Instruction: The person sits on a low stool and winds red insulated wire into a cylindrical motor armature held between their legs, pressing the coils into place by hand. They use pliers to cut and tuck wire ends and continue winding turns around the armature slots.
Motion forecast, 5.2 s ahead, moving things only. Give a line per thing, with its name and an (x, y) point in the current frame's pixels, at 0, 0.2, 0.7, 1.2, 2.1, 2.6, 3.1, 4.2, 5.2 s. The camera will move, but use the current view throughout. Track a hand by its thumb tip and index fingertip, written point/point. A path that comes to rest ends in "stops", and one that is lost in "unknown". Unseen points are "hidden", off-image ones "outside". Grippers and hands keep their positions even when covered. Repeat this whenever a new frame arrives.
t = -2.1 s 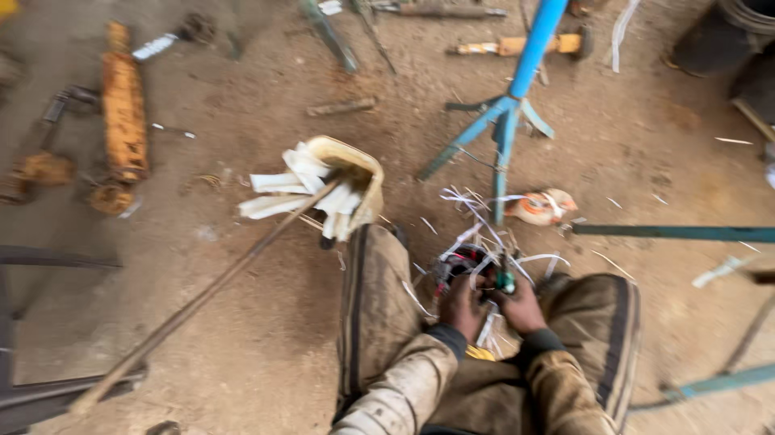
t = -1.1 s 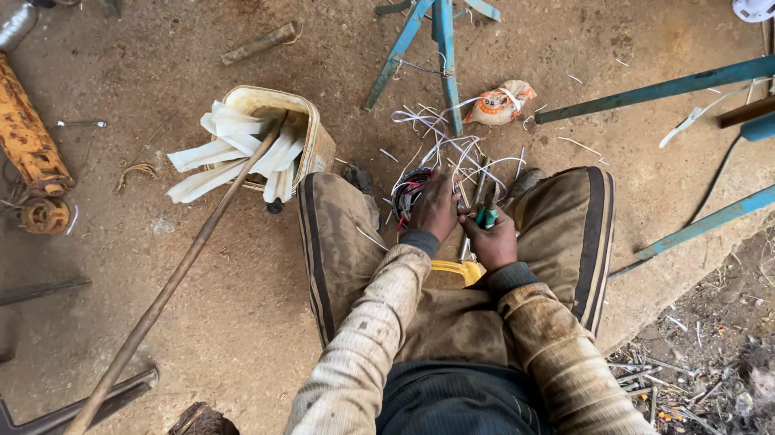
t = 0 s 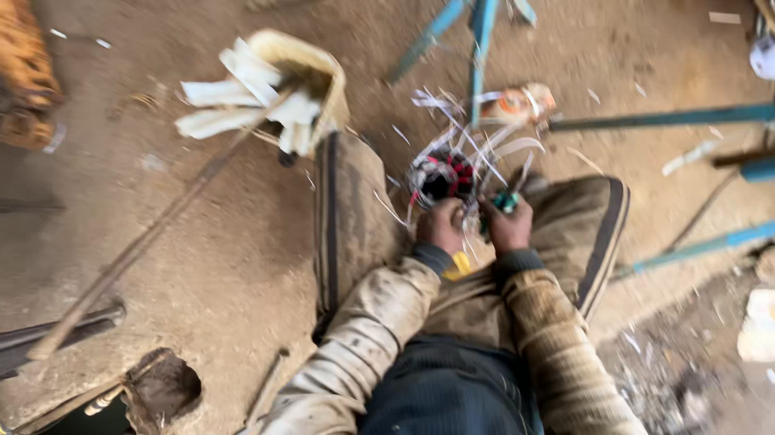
green-handled pliers: (509, 196) (512, 198) (502, 206) (503, 210) (498, 202) (496, 199) (502, 198) (500, 213) (496, 214)
white insulated lead wires: (477, 181) (478, 181) (484, 174) (487, 172) (480, 166) (480, 162) (484, 163) (484, 179) (490, 181)
left hand: (463, 211)/(462, 197) (467, 205)/(471, 193) (480, 193)/(481, 189) (480, 194)/(484, 187) (484, 190)/(478, 191) (483, 192)/(475, 186) (480, 186)/(479, 182) (483, 197)/(481, 190) (490, 211)/(473, 203)
right hand: (481, 197)/(490, 197) (483, 200)/(490, 204) (494, 212)/(499, 210) (501, 225)/(505, 203) (496, 210)/(502, 196) (494, 209)/(502, 201) (497, 204)/(504, 190) (495, 225)/(505, 216) (490, 226)/(495, 220)

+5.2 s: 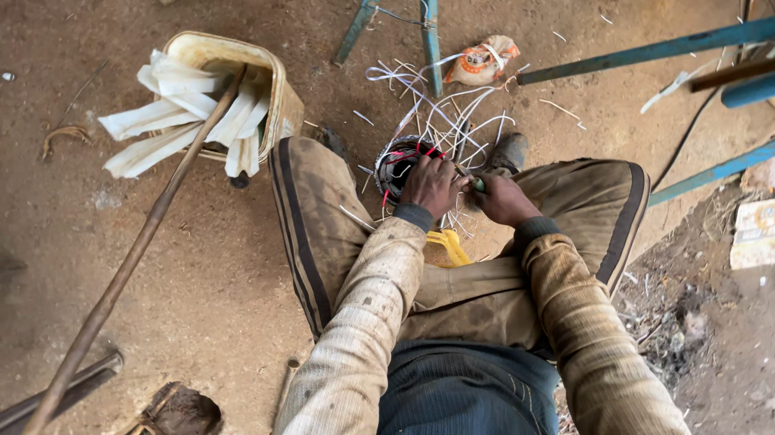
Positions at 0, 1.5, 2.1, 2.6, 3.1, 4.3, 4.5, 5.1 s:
green-handled pliers: (472, 180) (488, 185) (481, 186) (476, 183) (479, 191) (485, 187) (484, 188) (491, 185)
left hand: (465, 179)/(447, 174) (464, 183)/(446, 188) (469, 189)/(455, 187) (468, 184)/(457, 182) (474, 189)/(451, 188) (481, 187)/(442, 190) (482, 188)/(441, 189) (477, 181)/(468, 180)
right hand: (469, 194)/(472, 186) (484, 196)/(490, 187) (477, 194)/(490, 187) (480, 194)/(485, 182) (472, 201)/(470, 202) (474, 198)/(474, 199) (474, 198)/(475, 197) (493, 196)/(495, 173)

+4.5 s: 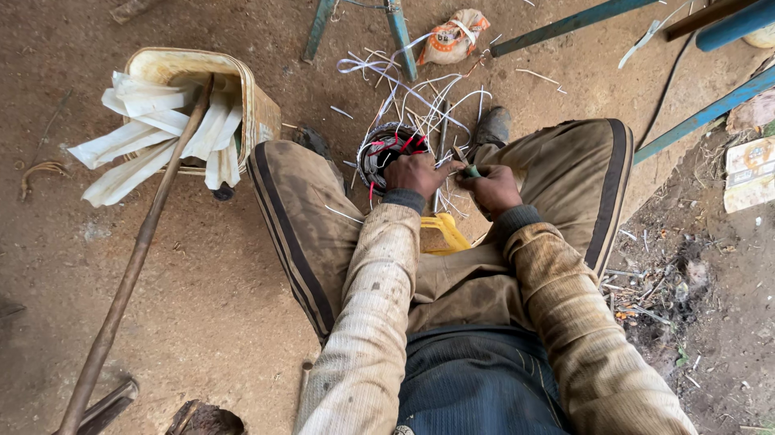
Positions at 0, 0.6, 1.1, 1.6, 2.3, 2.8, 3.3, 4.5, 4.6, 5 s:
green-handled pliers: (467, 168) (472, 164) (472, 154) (467, 153) (482, 162) (487, 171) (513, 165) (474, 172) stops
left hand: (465, 168)/(424, 175) (458, 161)/(448, 162) (464, 157)/(451, 156) (458, 157)/(448, 149) (473, 167)/(450, 160) (482, 176)/(452, 173) (482, 171)/(448, 177) (468, 175)/(447, 173) (469, 175)/(449, 173) (477, 173)/(451, 170)
right hand: (458, 179)/(459, 178) (476, 174)/(475, 151) (475, 166)/(478, 150) (479, 164)/(475, 142) (472, 169)/(480, 166) (480, 182)/(481, 179) (502, 171)/(497, 164) (477, 183)/(476, 157) (478, 182)/(478, 157) (475, 179)/(481, 164)

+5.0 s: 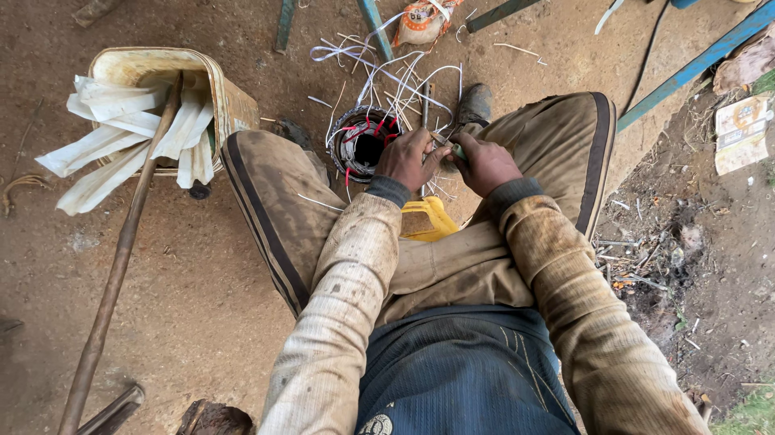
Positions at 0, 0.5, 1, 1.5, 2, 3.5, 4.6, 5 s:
green-handled pliers: (452, 147) (461, 150) (486, 133) (453, 151) (454, 152) (448, 147) (443, 147) (448, 141)
white insulated lead wires: (414, 114) (419, 120) (413, 112) (413, 116) (406, 113) (378, 99) (404, 108) (409, 109)
left hand: (450, 151)/(424, 149) (454, 152)/(421, 159) (454, 147)/(415, 156) (449, 152)/(416, 160) (446, 151)/(424, 149) (424, 120)/(426, 111) (413, 131)/(410, 127) (424, 131)/(421, 128)
right hand: (449, 157)/(454, 141) (455, 161)/(462, 149) (476, 141)/(478, 140) (450, 158)/(459, 147) (447, 163)/(456, 153) (452, 147)/(447, 135) (448, 158)/(446, 136) (454, 154)/(455, 128)

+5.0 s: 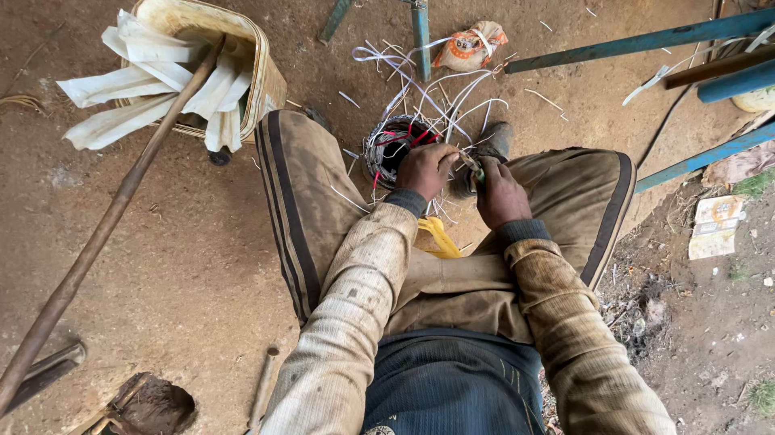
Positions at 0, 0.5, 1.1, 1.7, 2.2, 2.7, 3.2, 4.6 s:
green-handled pliers: (475, 169) (472, 167) (475, 172) (550, 145) (467, 188) (461, 180) (469, 174) (525, 159)
white insulated lead wires: (448, 130) (449, 131) (443, 137) (443, 134) (448, 144) (450, 142) (451, 143) (445, 148)
left hand: (456, 154)/(454, 151) (465, 165)/(451, 159) (468, 168)/(436, 174) (466, 162)/(433, 168) (432, 163)/(441, 152) (445, 160)/(445, 148) (446, 163)/(447, 153) (462, 171)/(429, 175)
right hand: (477, 182)/(483, 159) (472, 178)/(481, 166) (468, 180)/(477, 181) (534, 150)/(533, 157) (461, 193)/(467, 188) (456, 190)/(461, 179) (471, 184)/(481, 176) (501, 162)/(501, 167)

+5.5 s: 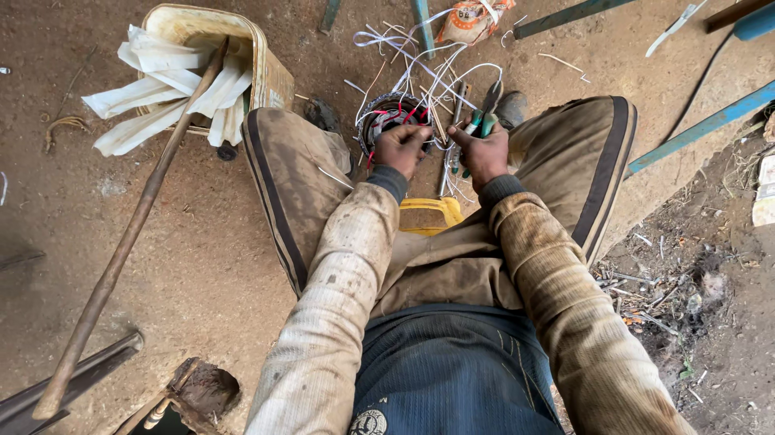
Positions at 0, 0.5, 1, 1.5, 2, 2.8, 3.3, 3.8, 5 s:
green-handled pliers: (484, 117) (445, 120) (428, 97) (417, 89) (427, 88) (457, 143) (443, 175) (424, 141) (424, 143)
white insulated lead wires: (438, 121) (414, 112) (396, 109) (397, 112) (401, 110) (418, 107) (424, 110) (426, 107) (413, 119)
left hand: (430, 128)/(430, 127) (386, 141)/(380, 130) (387, 136)/(391, 119) (395, 127)/(398, 114) (403, 130)/(408, 114) (405, 128)/(403, 121) (411, 131)/(409, 126) (408, 135)/(408, 120) (417, 140)/(398, 148)
right hand: (451, 128)/(468, 121) (422, 135)/(429, 129) (405, 113)/(410, 106) (395, 109)/(400, 103) (403, 100)/(408, 97) (450, 155)/(445, 151) (443, 184)/(448, 168) (443, 159)/(442, 143) (424, 155)/(438, 149)

